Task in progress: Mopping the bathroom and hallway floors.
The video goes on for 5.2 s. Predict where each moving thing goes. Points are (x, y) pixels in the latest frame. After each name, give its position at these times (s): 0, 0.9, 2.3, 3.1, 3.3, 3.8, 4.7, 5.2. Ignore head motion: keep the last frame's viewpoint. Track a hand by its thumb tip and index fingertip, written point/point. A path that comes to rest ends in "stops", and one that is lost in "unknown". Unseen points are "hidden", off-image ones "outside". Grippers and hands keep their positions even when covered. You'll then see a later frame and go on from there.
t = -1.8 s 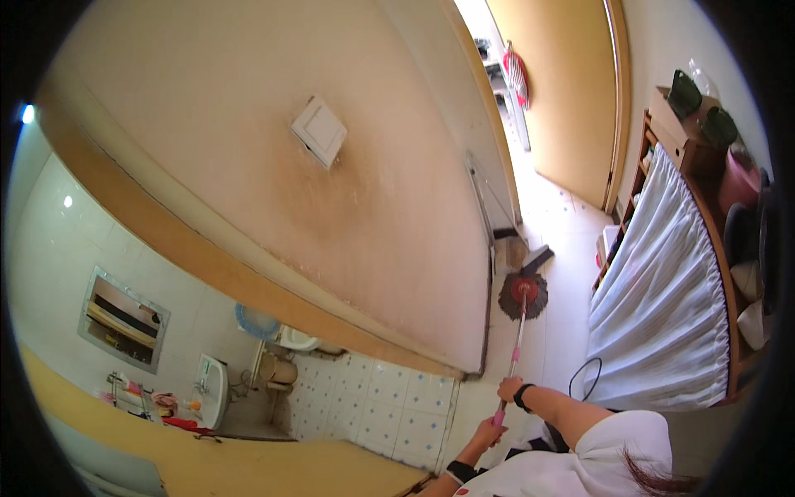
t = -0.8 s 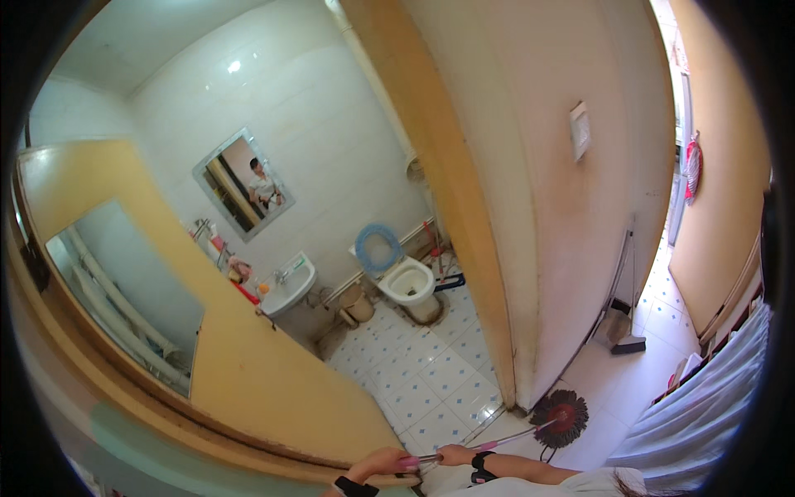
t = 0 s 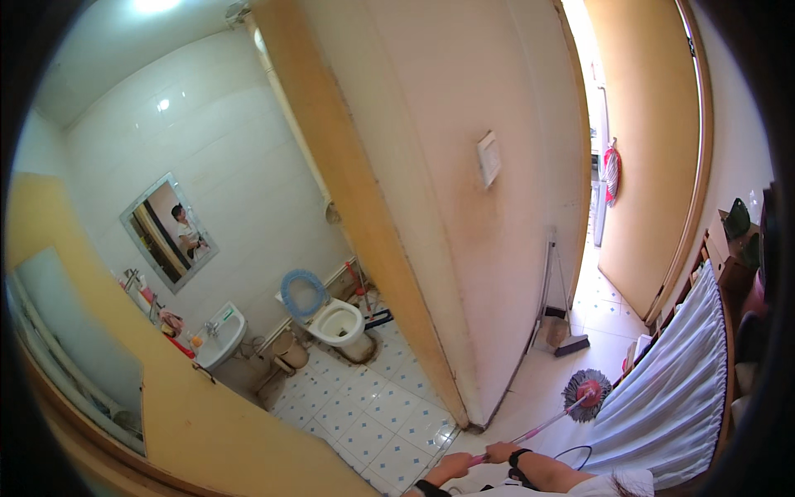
spin mop with pink handle and red head: (585, 394) (555, 425) (535, 431) (599, 389) (582, 406) (533, 433) (603, 404) (536, 440)
left hand: (465, 468)/(468, 465) (440, 458)/(439, 456) (418, 483)/(412, 477) (481, 472)/(485, 462) (420, 491)/(426, 480) outside/(339, 493) (413, 479)/(415, 474) (340, 482)/(342, 479)
right hand: (484, 463)/(491, 456) (458, 459)/(457, 455) (436, 479)/(432, 474) (496, 461)/(498, 459) (444, 481)/(446, 479) outside/(373, 494) (449, 471)/(450, 471) (362, 485)/(363, 484)

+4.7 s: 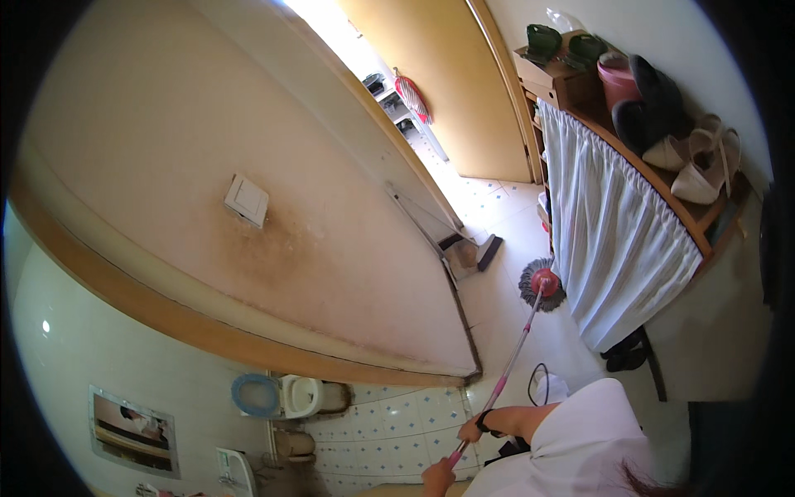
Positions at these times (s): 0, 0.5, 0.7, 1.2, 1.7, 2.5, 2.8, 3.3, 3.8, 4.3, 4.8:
spin mop with pink handle and red head: (543, 285) (515, 356) (521, 337) (534, 286) (519, 331) (512, 327) (524, 288) (511, 332) (501, 368) (529, 297) (513, 337)
left hand: (449, 467)/(446, 462) outside (410, 485)/(410, 482) (502, 412)/(504, 406) unknown
right hand: (471, 437)/(472, 435) outside (439, 462)/(440, 462) (513, 391)/(510, 391) (471, 466)/(464, 467) (469, 412)/(465, 411) (513, 373)/(512, 372) (466, 457)/(464, 455) (456, 459)/(452, 458) (506, 379)/(505, 378) (472, 453)/(471, 450)

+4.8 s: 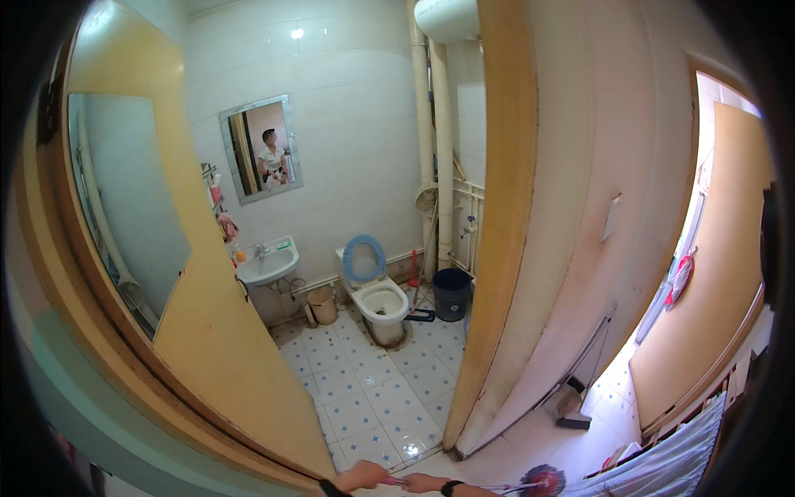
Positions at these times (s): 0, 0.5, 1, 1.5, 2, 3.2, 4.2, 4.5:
spin mop with pink handle and red head: (543, 481) (490, 485) (566, 474) (578, 474) (504, 487) (573, 475) (574, 464) (602, 452)
left hand: (378, 481)/(380, 479) (361, 481)/(358, 477) (482, 480)/(479, 480) (431, 479)/(452, 483) (309, 442)/(308, 437) (381, 478)/(384, 472) (422, 477)/(418, 473) (477, 486)/(479, 481)
right hand: (407, 488)/(408, 486) (386, 491)/(383, 485) (487, 482)/(488, 479) (451, 486)/(449, 485) (337, 460)/(339, 458) (414, 483)/(413, 482) (441, 482)/(442, 481) (496, 483)/(496, 482)

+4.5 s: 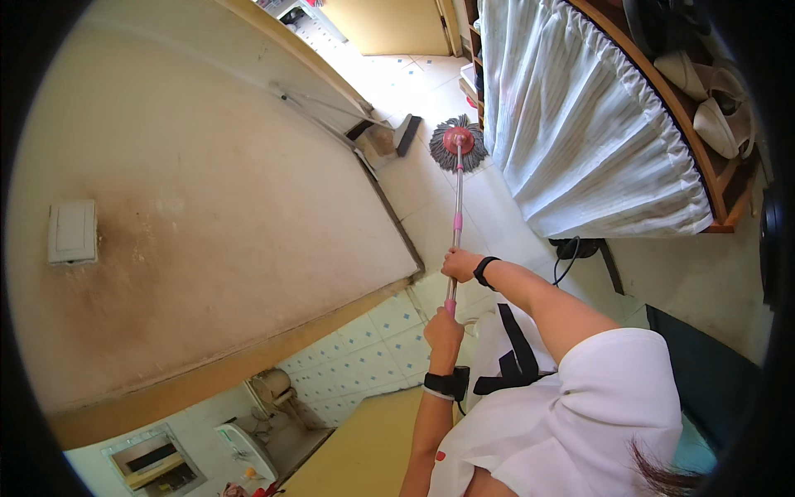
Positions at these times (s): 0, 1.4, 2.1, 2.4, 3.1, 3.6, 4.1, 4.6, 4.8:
spin mop with pink handle and red head: (458, 143) (395, 193) (424, 281) (447, 295) (456, 157) (499, 244) (499, 263) (521, 218) (520, 219)
left hand: (449, 324)/(444, 320) (432, 349)/(422, 346) (405, 488)/(399, 485) (409, 483)/(404, 480) (465, 314)/(464, 310) (410, 426)/(412, 416) (426, 418)/(427, 417) (446, 369)/(443, 367) (440, 385)/(432, 378)
right hand: (455, 281)/(454, 279) (425, 304)/(426, 305) (419, 442)/(417, 438) (429, 425)/(427, 422) (466, 267)/(464, 263) (448, 365)/(447, 361) (462, 357)/(458, 356) (474, 314)/(469, 313) (467, 323)/(464, 321)

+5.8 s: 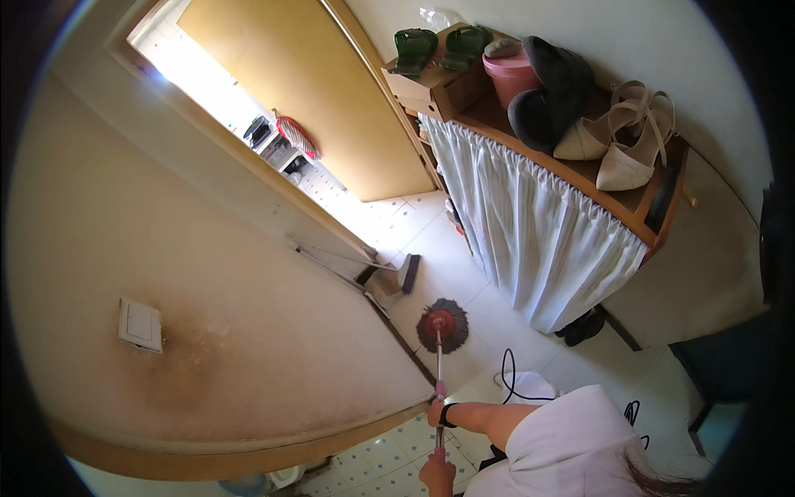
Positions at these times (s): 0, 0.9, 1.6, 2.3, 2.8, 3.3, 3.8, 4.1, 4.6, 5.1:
spin mop with pink handle and red head: (440, 326) (434, 445) (443, 342) (448, 427) (460, 384) (454, 389) (460, 385) (441, 350) (446, 384) (446, 395)
left hand: (447, 465)/(437, 459) outside (454, 422)/(453, 423) outside (481, 438)/(479, 429) (490, 413)/(490, 407) (476, 438)/(477, 431) (475, 406)/(476, 402) (460, 484)/(460, 476) (462, 483)/(463, 478)
right hand: (444, 426)/(441, 421) outside (460, 398)/(457, 392) outside/(464, 495) (485, 444)/(480, 438) (487, 472)/(480, 466) (478, 417)/(467, 414) (472, 419)/(459, 411) (455, 458)/(457, 461) (464, 475)/(462, 476)

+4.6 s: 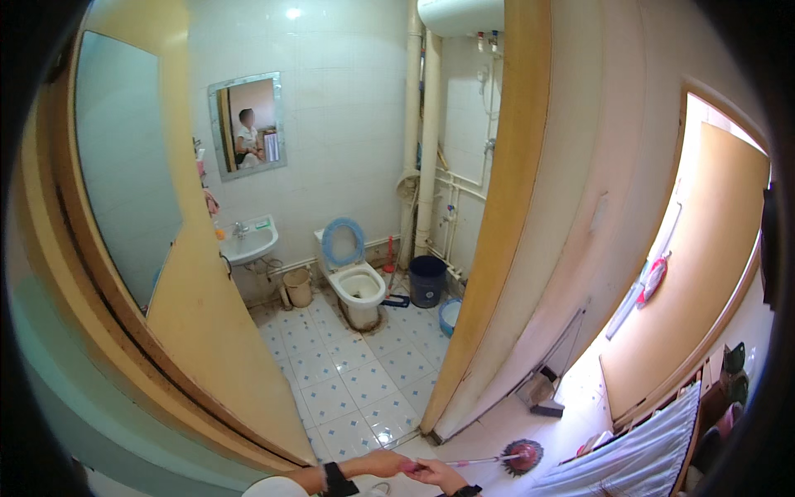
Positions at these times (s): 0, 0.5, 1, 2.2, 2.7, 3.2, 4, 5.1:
spin mop with pink handle and red head: (522, 456) (509, 458) (546, 447) (534, 439) (512, 452) (523, 459) (491, 485) (401, 385)
left hand: (414, 474)/(418, 472) (414, 474)/(411, 475) (460, 491)/(457, 490) (439, 480)/(432, 474) (333, 486)/(337, 474) (375, 492)/(376, 481) outside/(352, 493) (326, 452)/(322, 442)
right hand: (423, 466)/(416, 467) (412, 475)/(408, 472) (449, 491)/(455, 488) (434, 471)/(439, 468) (367, 474)/(360, 476) (399, 468)/(398, 470) outside (341, 451)/(345, 449)

